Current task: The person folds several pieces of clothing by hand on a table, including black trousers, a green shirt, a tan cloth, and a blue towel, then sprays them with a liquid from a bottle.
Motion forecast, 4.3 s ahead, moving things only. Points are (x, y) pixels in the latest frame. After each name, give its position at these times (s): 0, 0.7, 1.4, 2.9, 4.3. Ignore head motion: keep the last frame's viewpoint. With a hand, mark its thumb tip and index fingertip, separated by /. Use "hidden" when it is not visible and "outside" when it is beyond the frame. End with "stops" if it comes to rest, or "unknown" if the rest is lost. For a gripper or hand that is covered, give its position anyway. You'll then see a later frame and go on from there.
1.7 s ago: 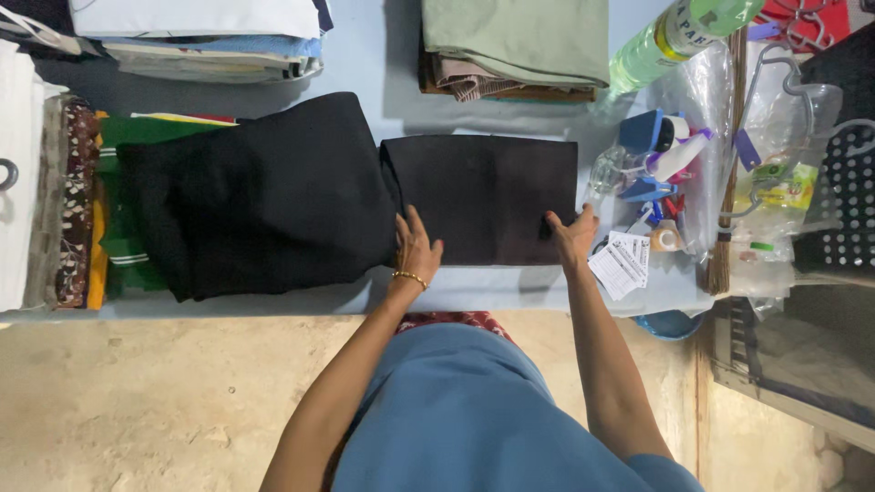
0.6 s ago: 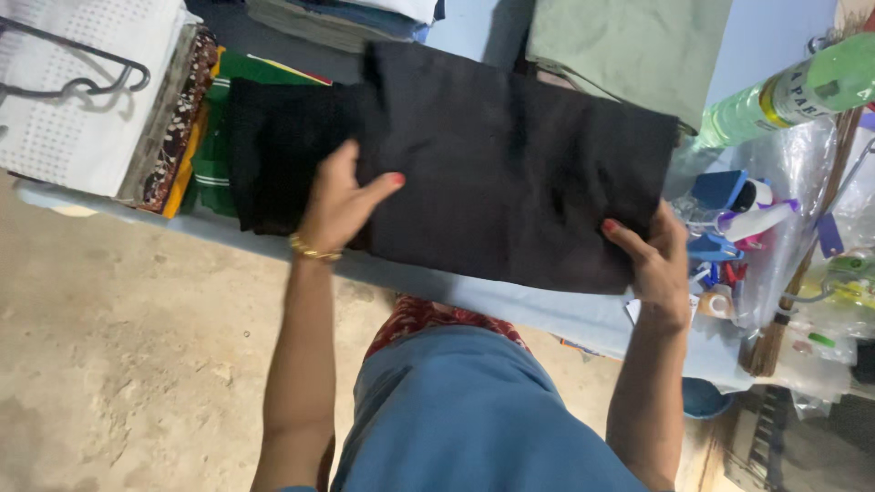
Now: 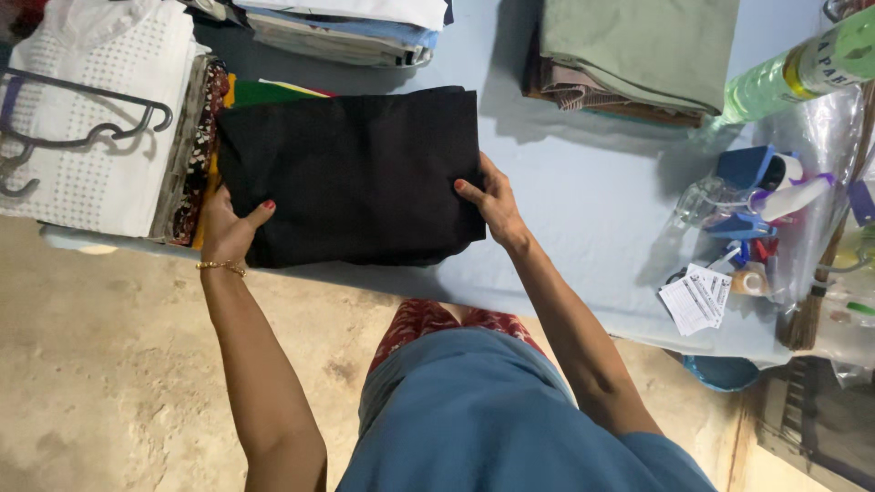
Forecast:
folded charcoal-black cloth: (353, 175) (364, 180) (557, 222) (543, 230) (533, 242)
folded black trousers: (376, 260) (391, 259) (542, 287) (520, 298) hidden
left hand: (275, 207)/(259, 179) (406, 264)/(436, 257) (486, 246)/(483, 234) (472, 200)/(444, 182) (474, 211)/(430, 179)
right hand: (455, 187)/(457, 153) (460, 194)/(460, 168) (619, 268)/(630, 231) (590, 270)/(632, 251) (600, 260)/(647, 255)

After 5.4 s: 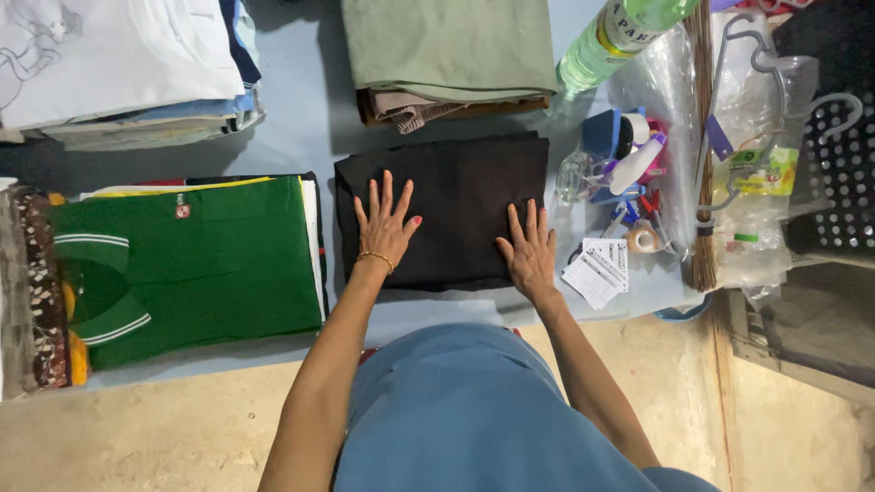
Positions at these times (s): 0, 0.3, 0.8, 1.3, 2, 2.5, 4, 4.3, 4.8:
folded charcoal-black cloth: (443, 212) (448, 212) (446, 217) (446, 209) (453, 206) (452, 206) (455, 226) (455, 226) (451, 220)
clear spray bottle with white and purple trigger: (612, 169) (612, 169) (612, 169) (612, 169) (612, 169) (612, 169) (535, 307) (482, 325) (528, 332)
left hand: (420, 218)/(410, 178) (380, 225)/(361, 205) (409, 253)/(381, 248) (394, 237)/(356, 195) (399, 235)/(372, 188) (465, 230)/(463, 190) (432, 264)/(432, 262) (437, 239)/(432, 239) (450, 270)/(450, 262)
right hand: (498, 241)/(511, 206) (516, 277)/(517, 233) (521, 265)/(512, 241) (506, 269)/(511, 245) (539, 203)/(552, 155) (520, 204)/(537, 178) (520, 297)/(526, 271) (477, 332)/(474, 311) (516, 337)/(513, 313)

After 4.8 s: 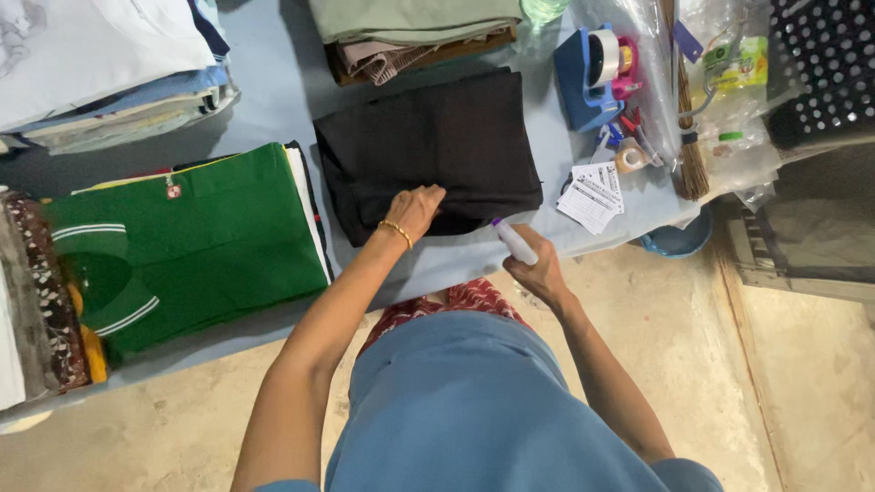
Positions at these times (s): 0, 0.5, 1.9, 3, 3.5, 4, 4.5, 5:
folded charcoal-black cloth: (429, 150) (428, 142) (409, 134) stops
clear spray bottle with white and purple trigger: (520, 249) (509, 231) (449, 44) (437, 49) (462, 56) (422, 39) (404, 38) (458, 59)
folded sage-green garment: (416, 18) (416, 18) (416, 18) outside outside outside outside outside
left hand: (437, 206)/(436, 199) (438, 182)/(425, 179) (283, 11)/(269, 1) outside outside outside outside (347, 6)/outside
right hand: (509, 257)/(503, 234) (504, 237)/(501, 213) (431, 35)/outside (424, 46)/(416, 3) (446, 56)/(439, 15) (403, 30)/outside (388, 29)/outside (445, 59)/(440, 18)

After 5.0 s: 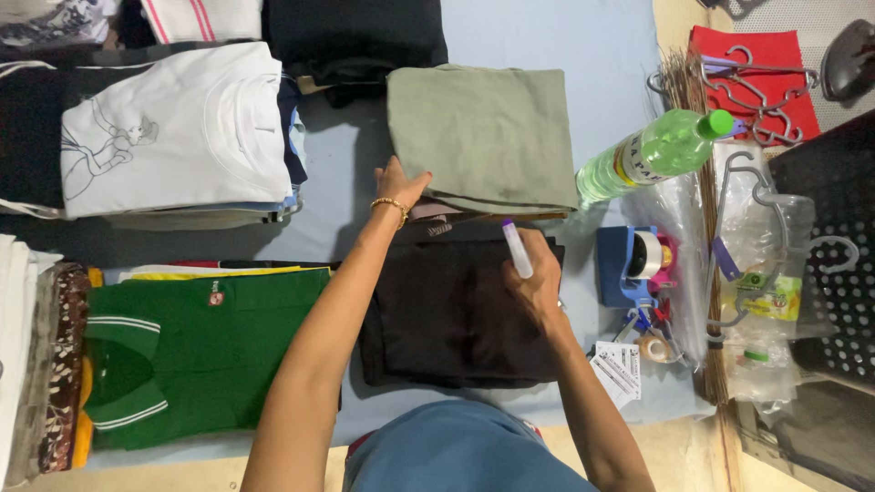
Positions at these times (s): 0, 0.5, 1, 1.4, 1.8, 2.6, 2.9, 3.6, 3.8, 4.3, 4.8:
clear spray bottle with white and purple trigger: (522, 260) (502, 232) (520, 198) (490, 245) (520, 248) (502, 248) (563, 262) (528, 276) (520, 272) (543, 232) (551, 267)
folded sage-green garment: (481, 139) (503, 122) (483, 140) (501, 123) (481, 132) (491, 130) (484, 130) (487, 127) (485, 122) (487, 114) (487, 130)
folded mauve-brown ribbed garment: (437, 217) (437, 217) (437, 217) (437, 217) (437, 217) (468, 189) (443, 211) (462, 194) (464, 179) (465, 157) (445, 205)
left hand: (425, 172)/(404, 160) (471, 110)/(466, 105) (429, 187)/(415, 183) (469, 107)/(441, 87) (423, 169)/(400, 159) (449, 130)/(437, 149) (433, 175)/(397, 173) (435, 158)/(434, 169) (441, 146)/(447, 165) (437, 121)/(446, 131) (434, 180)/(422, 188)
right hand: (512, 260)/(515, 231) (487, 222)/(486, 198) (507, 186)/(510, 168) (479, 242)/(478, 213) (509, 243)/(508, 213) (484, 239)/(484, 213) (554, 252)/(557, 233) (513, 287)/(517, 246) (504, 284)/(503, 244) (532, 224)/(538, 198) (540, 265)/(546, 238)

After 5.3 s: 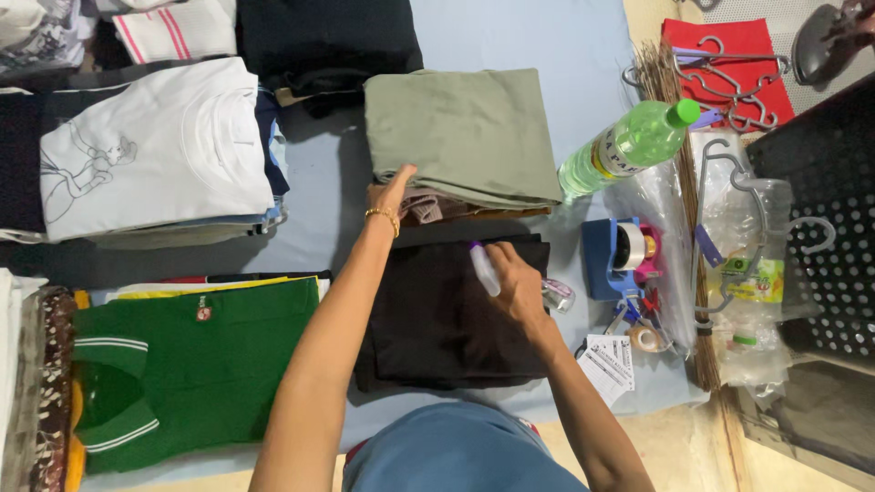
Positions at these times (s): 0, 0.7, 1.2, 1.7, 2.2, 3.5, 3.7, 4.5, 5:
clear spray bottle with white and purple trigger: (503, 277) (587, 234) (595, 245) (601, 253) stops
green plastic soda bottle: (625, 150) (625, 150) (625, 150) (625, 150) (626, 150) (644, 116) stops
folded sage-green garment: (462, 137) (458, 131) (453, 134) (458, 134) (458, 134) (458, 134) (461, 137) (200, 278) (183, 339)
folded mauve-brown ribbed garment: (427, 206) (427, 206) (427, 206) (427, 206) (427, 206) (427, 206) (433, 207) (215, 421) (220, 446)
left hand: (412, 164)/(394, 181) (406, 173)/(401, 183) (405, 197)/(374, 204) (413, 207)/(385, 210) (469, 209)/(450, 158) (386, 168)/(385, 189) (410, 164)/(399, 171) (171, 390)/(148, 368) (130, 376)/(39, 398)
right hand: (487, 280)/(486, 248) (572, 229)/(593, 212) (563, 246)/(633, 214) (630, 175)/(711, 147) (658, 121)/(692, 107) (451, 236)/(442, 239) (515, 196)/(486, 188) (326, 289)/(320, 270) (410, 276)/(427, 251)

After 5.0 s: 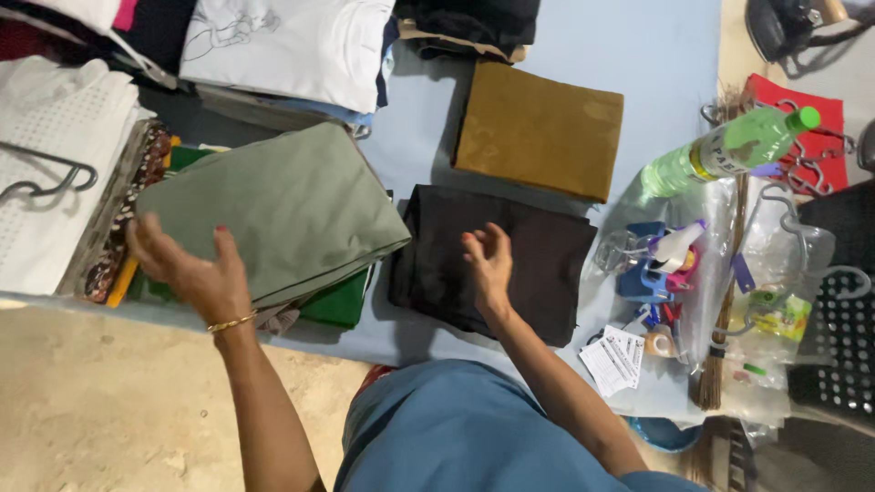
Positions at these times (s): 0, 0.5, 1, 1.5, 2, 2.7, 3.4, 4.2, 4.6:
clear spray bottle with white and purple trigger: (654, 249) (654, 249) (659, 232) (580, 190) (521, 190) (576, 223) (569, 218) (602, 204) (587, 224)
folded tan cloth: (539, 131) (539, 131) (539, 131) (545, 133) (557, 130) (535, 139) (538, 135) (540, 131) (537, 139)
left hand: (220, 234)/(151, 219) (501, 205)/(525, 164) (462, 187)/(468, 144) (466, 176)/(465, 157) (539, 88)/(534, 85) (487, 159)/(473, 174) (493, 156)/(486, 174) (502, 144)/(493, 155) (480, 171)/(460, 185)
right hand: (469, 240)/(487, 226) (622, 250)/(691, 270) (644, 223)/(665, 228) (569, 181)/(584, 157) (503, 206)/(511, 183) (559, 229)/(566, 211) (547, 233)/(556, 210) (579, 215)/(594, 191) (565, 237)/(575, 208)

